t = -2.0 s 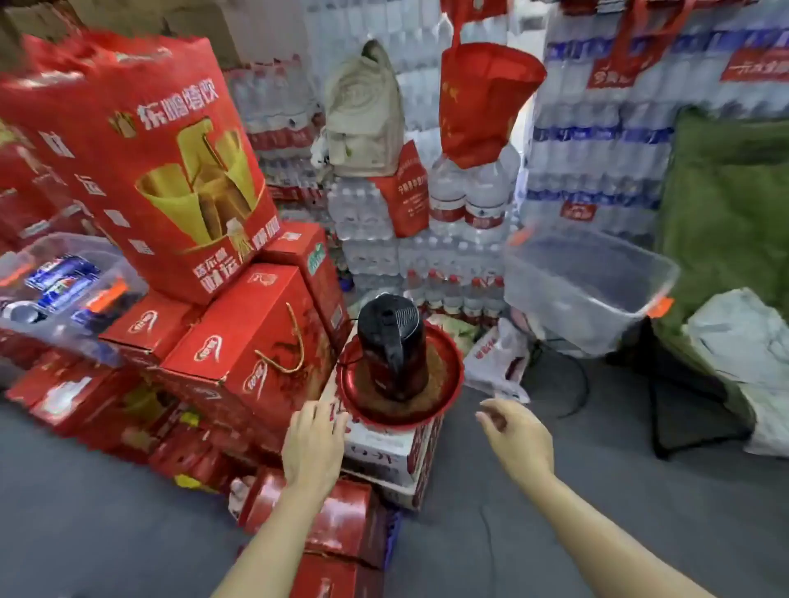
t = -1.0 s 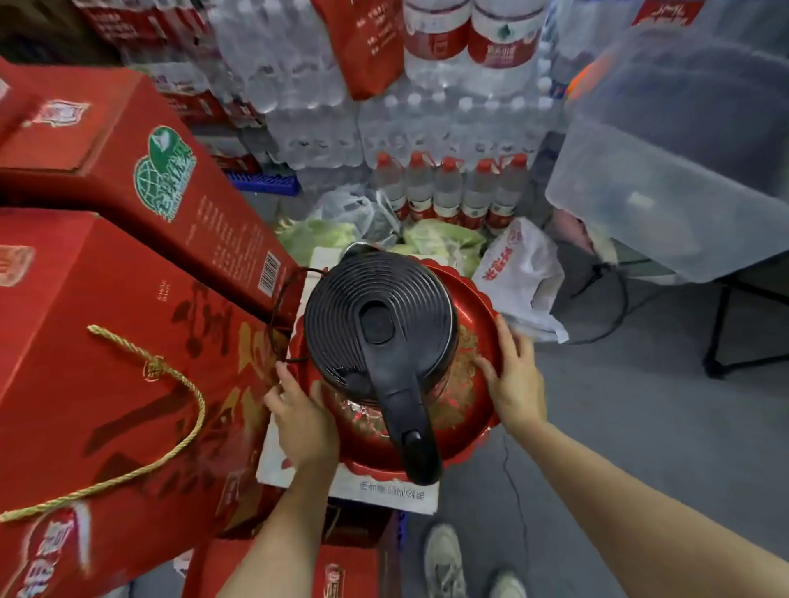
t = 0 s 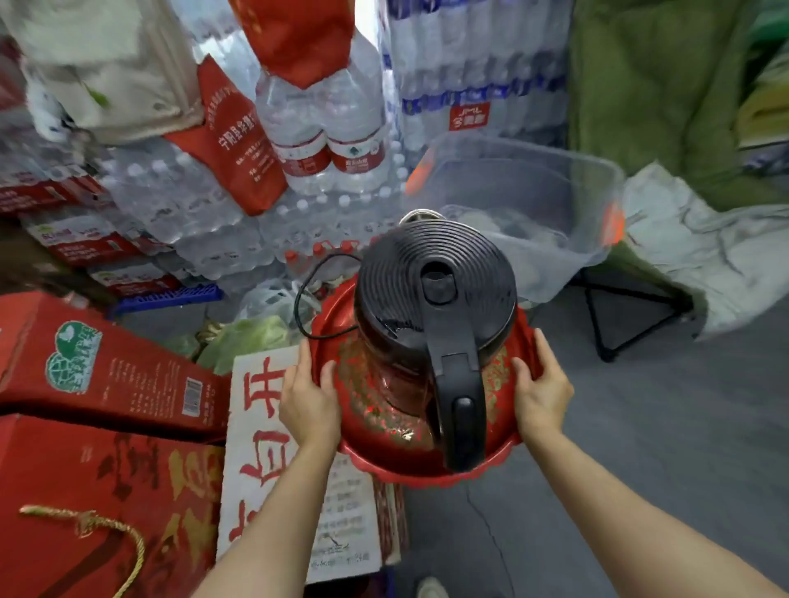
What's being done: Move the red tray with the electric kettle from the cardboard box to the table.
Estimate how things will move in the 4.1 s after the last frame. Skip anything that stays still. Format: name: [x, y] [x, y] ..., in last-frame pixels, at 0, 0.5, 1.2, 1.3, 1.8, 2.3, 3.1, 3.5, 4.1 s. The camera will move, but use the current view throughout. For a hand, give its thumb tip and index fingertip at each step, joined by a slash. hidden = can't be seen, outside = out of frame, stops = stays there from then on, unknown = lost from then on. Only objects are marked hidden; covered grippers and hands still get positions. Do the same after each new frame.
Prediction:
red round tray: [419, 376] [637, 351] outside outside outside outside outside outside outside
red and black electric kettle: [432, 314] [693, 271] outside outside outside outside outside outside outside
left hand: [329, 357]/[301, 338] [531, 294]/[508, 261] outside outside outside outside outside outside outside
right hand: [516, 359]/[535, 331] outside outside outside outside outside outside outside outside

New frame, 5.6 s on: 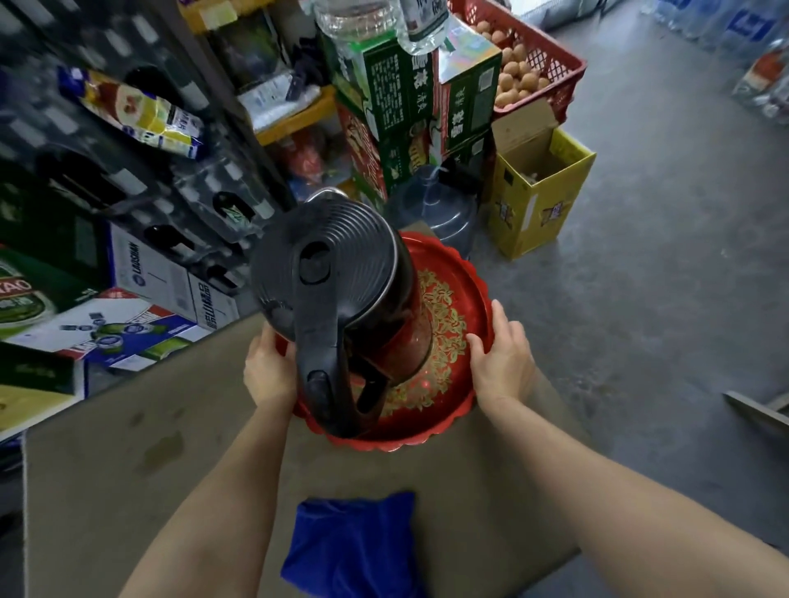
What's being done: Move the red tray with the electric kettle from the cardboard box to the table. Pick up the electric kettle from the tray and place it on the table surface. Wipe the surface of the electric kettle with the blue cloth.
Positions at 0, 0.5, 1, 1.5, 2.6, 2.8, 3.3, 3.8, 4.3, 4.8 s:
red round tray: [388, 339] [363, 351] stops
red and black electric kettle: [345, 296] [339, 304] [335, 297] [175, 349] [14, 509] [14, 509] [14, 509] [14, 509] outside outside
blue cloth: [355, 546] [355, 546] [355, 546] [355, 546] [355, 546] [355, 546] outside outside [29, 516] outside
right hand: [472, 331]/[498, 299] [442, 297]/[467, 261] [351, 341]/[404, 256] [192, 401]/[274, 286] [228, 537]/[232, 464] [343, 558]/[378, 487] outside/[337, 559] outside/[175, 574] outside/[2, 482] outside

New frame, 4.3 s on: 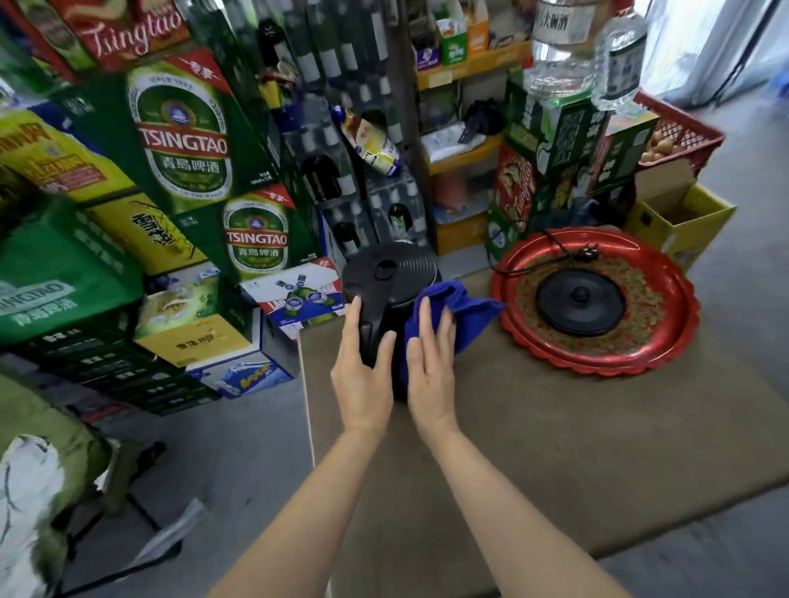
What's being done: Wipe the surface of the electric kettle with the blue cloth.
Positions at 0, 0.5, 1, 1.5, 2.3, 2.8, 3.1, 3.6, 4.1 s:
red and black electric kettle: [392, 308] [375, 266] [346, 119] outside outside outside outside outside outside
blue cloth: [449, 318] [431, 264] [389, 204] outside outside outside outside outside outside
left hand: [391, 331]/[355, 294] [344, 246]/[314, 224] [233, 49]/[180, 2] unknown
right hand: [413, 332]/[427, 300] [387, 300]/[403, 249] [339, 258]/[330, 206] [248, 109]/outside [219, 18]/outside [91, 118]/outside unknown

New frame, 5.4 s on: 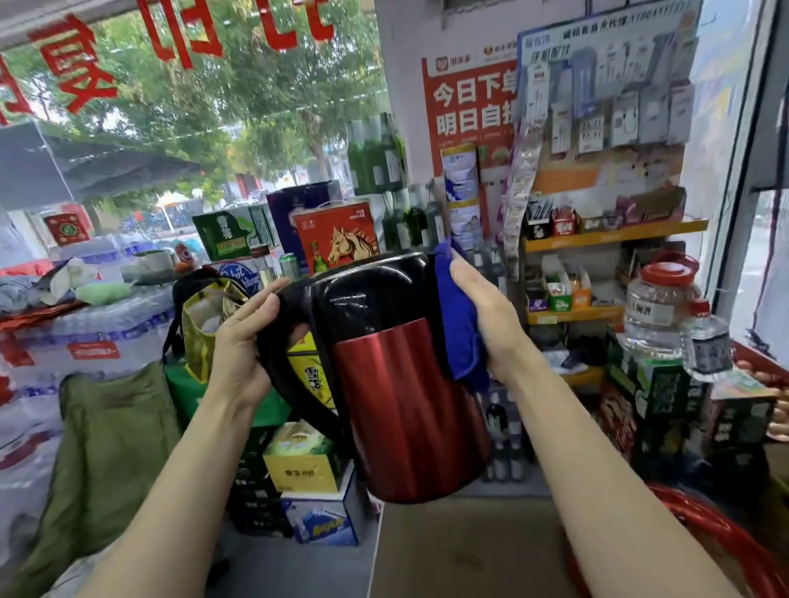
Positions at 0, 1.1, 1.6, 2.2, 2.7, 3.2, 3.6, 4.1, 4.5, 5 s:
red and black electric kettle: [397, 374] [467, 500] [482, 532] [482, 532] [482, 532] [482, 532] [482, 532] [452, 548] [455, 491] [437, 445]
blue cloth: [460, 318] outside outside outside outside outside outside [431, 477] [434, 466] [411, 388]
left hand: [283, 297]/[290, 280] [450, 462]/[432, 449] [513, 572]/[486, 533] outside [419, 577]/[405, 549] outside/[441, 593] outside [439, 505]/[451, 452] [474, 488]/[462, 434] [435, 406]/[426, 356]
right hand: [446, 270]/[429, 262] [568, 577]/[557, 587] outside outside [488, 585]/[475, 591] [460, 590]/[434, 591] outside/[509, 549] [485, 483]/[490, 459] [495, 423]/[499, 400] [489, 354]/[489, 329]

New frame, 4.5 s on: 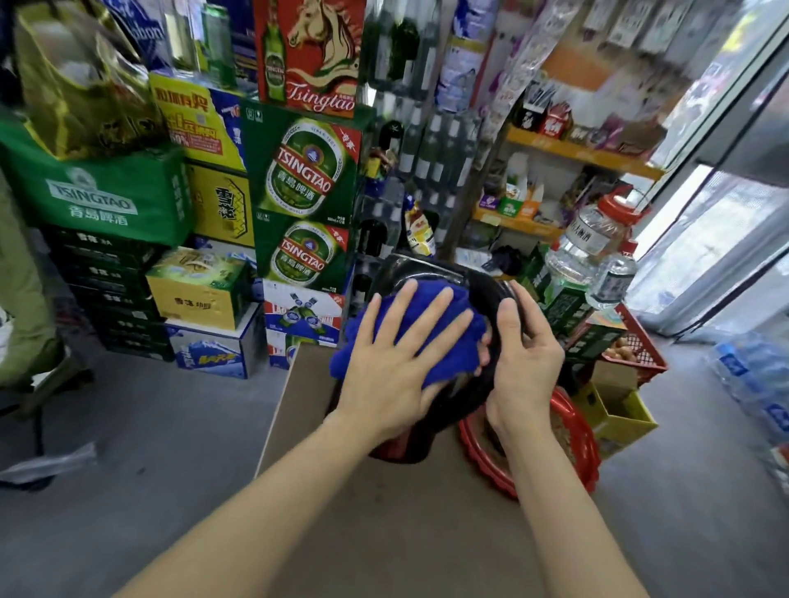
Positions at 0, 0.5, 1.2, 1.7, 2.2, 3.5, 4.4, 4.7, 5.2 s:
red and black electric kettle: [417, 358] [431, 310] [466, 263] [488, 271] [482, 235] [438, 26] [394, 245] [434, 250] [433, 322]
blue cloth: [413, 330] [442, 235] [436, 263] [413, 274] [341, 255] [272, 143] outside [448, 78] [418, 157]
left hand: [452, 359]/[456, 306] [465, 266]/[480, 200] [472, 312]/[488, 248] [459, 324]/[460, 237] [342, 214]/[384, 215] [384, 183]/[328, 98] outside [501, 42]/[548, 24] [418, 132]/[435, 100]
right hand: [502, 302]/[507, 280] [572, 219]/[573, 189] [653, 185]/[621, 161] [718, 161]/[638, 155] [741, 102]/[683, 88] outside [567, 61]/outside [468, 192]/[530, 96] [542, 256]/[579, 192]

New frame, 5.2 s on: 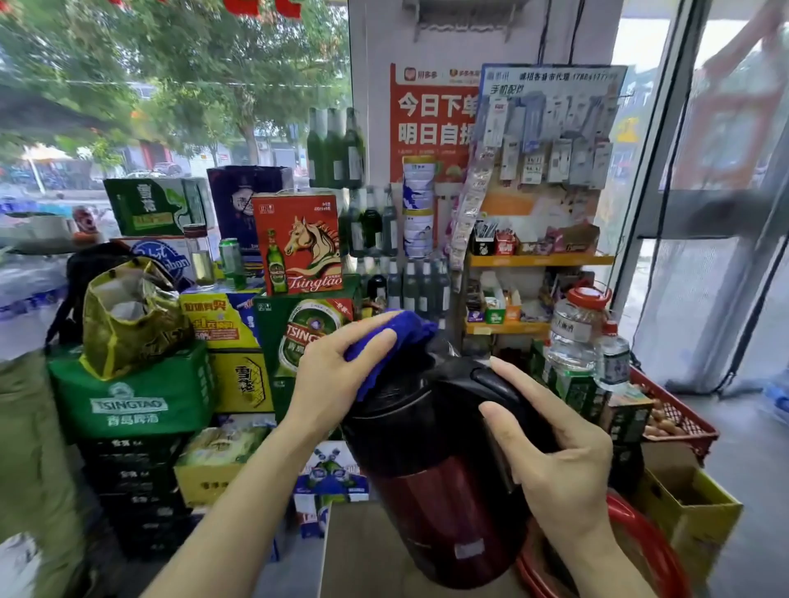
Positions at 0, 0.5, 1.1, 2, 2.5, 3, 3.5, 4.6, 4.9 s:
red and black electric kettle: [438, 466] [424, 464] [412, 461] [438, 534] [441, 552] [441, 552] [432, 545] [422, 557] [434, 556]
blue cloth: [392, 345] [383, 349] [406, 567] outside outside outside [488, 580] [485, 567] outside
left hand: [388, 331]/[394, 307] [376, 351]/[399, 351] [377, 526]/[413, 511] outside outside [480, 512]/[463, 471] [493, 542]/[474, 492] [438, 588]/[468, 548] [488, 592]/[469, 491]
right hand: [487, 409]/[495, 362] [534, 395]/[537, 367] [460, 434]/[473, 416] [448, 557]/[466, 536] outside outside/[533, 588] [486, 577]/[507, 560] [500, 564]/[500, 543] [504, 591]/[503, 571]

